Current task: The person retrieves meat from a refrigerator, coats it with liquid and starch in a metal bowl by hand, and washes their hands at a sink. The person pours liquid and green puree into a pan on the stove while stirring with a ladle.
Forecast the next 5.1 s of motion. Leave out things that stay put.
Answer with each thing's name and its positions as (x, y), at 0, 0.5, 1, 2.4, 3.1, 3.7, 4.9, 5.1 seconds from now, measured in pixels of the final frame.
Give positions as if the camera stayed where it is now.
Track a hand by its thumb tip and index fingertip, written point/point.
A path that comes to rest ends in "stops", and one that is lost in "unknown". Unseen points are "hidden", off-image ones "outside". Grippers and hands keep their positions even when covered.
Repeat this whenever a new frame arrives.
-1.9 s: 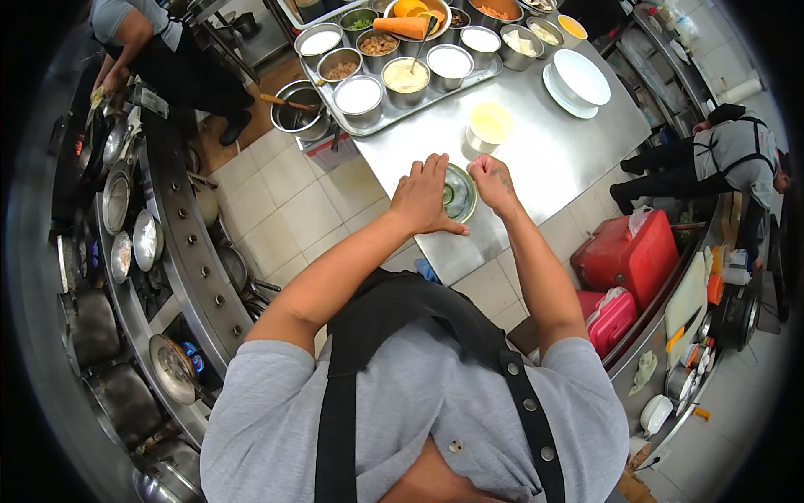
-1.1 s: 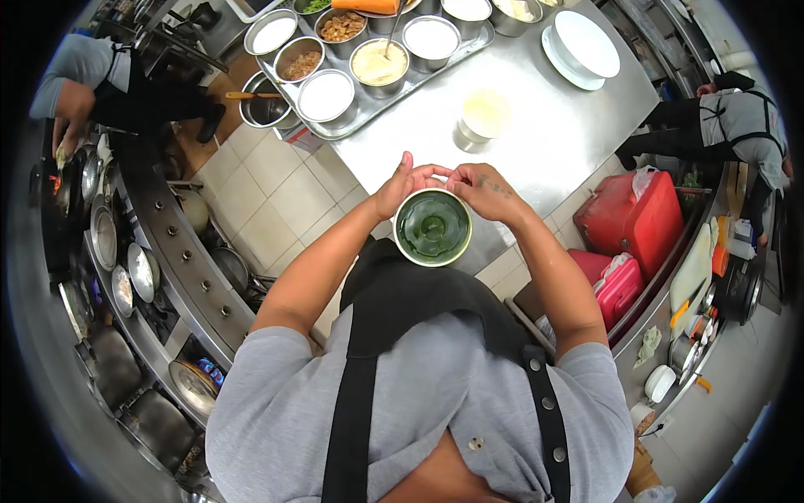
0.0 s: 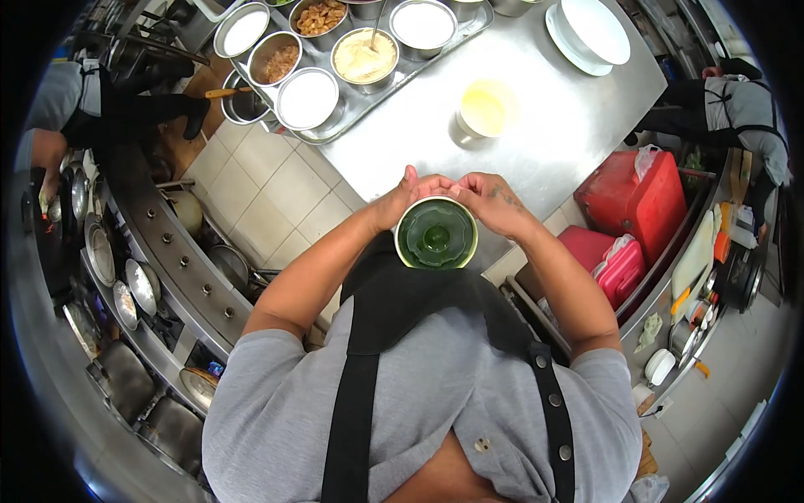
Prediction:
white tub of green puree: (436, 234) (435, 233) (435, 234) (429, 214) (432, 218) (442, 230) stops
clear round plastic lid: (436, 234) (436, 235) (436, 235) (436, 240) (437, 237) (440, 215) (521, 181) (516, 177)
left hand: (405, 163)/(462, 189) (409, 165)/(461, 194) (411, 162)/(462, 191) (417, 179)/(422, 171) (399, 233)/(398, 236) (408, 233)/(405, 237) (414, 239)/(405, 248) (409, 238)/(402, 251)
right hand: (458, 193)/(461, 201) (455, 191)/(457, 201) (457, 198)/(460, 205) (464, 248)/(475, 238) (466, 262)/(472, 245) (465, 219)/(475, 210) (541, 227)/(545, 224) (513, 245)/(521, 228)

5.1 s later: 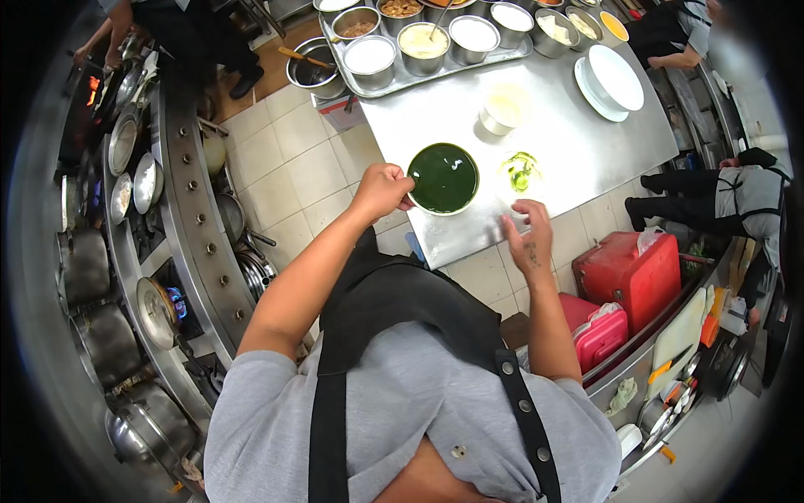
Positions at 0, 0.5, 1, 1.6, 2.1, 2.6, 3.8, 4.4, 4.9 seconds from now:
white tub of green puree: (442, 179) (373, 183) (158, 289) (130, 354) (137, 341) (136, 340) (128, 360) (156, 403) (175, 420)
long metal ladle with dark handle: (187, 347) (187, 347) (187, 347) (168, 334) (150, 323) (146, 318) (150, 311) (150, 337) (160, 323)
left hand: (413, 182)/(403, 190) (344, 197)/(345, 205) (158, 312)/(164, 311) (133, 368)/(136, 371) (137, 355)/(142, 355) (134, 353)/(139, 355) (133, 373)/(137, 375) (164, 419)/(167, 418) (183, 436)/(185, 433)
right hand: (505, 221)/(516, 206) (430, 180)/(419, 171) (247, 254)/(258, 246) (165, 342)/(173, 345) (157, 338)/(160, 336) (148, 326)/(152, 326) (163, 322)/(162, 315) (156, 346)/(159, 346) (175, 337)/(173, 329)

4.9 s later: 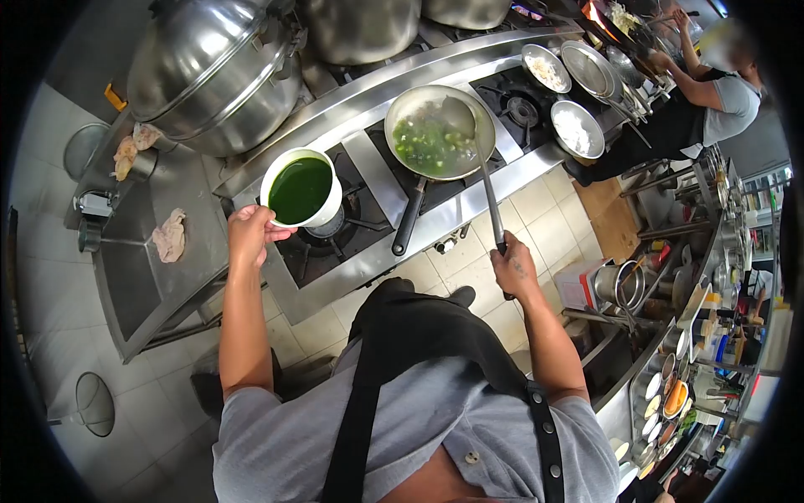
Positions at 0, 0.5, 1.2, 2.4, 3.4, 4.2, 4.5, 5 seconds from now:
white tub of green puree: (301, 190) (299, 204) (304, 202) (335, 194) (399, 159) (610, 311) (627, 331) (636, 310)
long metal ladle with dark handle: (489, 195) (478, 197) (475, 210) (470, 194) (464, 204) (451, 215) stops
left hand: (270, 210)/(275, 213) (268, 225)/(271, 229) (273, 221)/(275, 227) (299, 205)/(302, 213) (364, 155)/(367, 156) (605, 307)/(603, 307) (621, 323)/(621, 328) (631, 295)/(631, 300)
right hand: (496, 251)/(501, 242) (492, 248)/(485, 239) (496, 242)/(485, 237) (479, 252)/(474, 246) (487, 224)/(464, 232) (670, 348)/(669, 348) (662, 342)/(661, 343) (674, 333)/(674, 333)

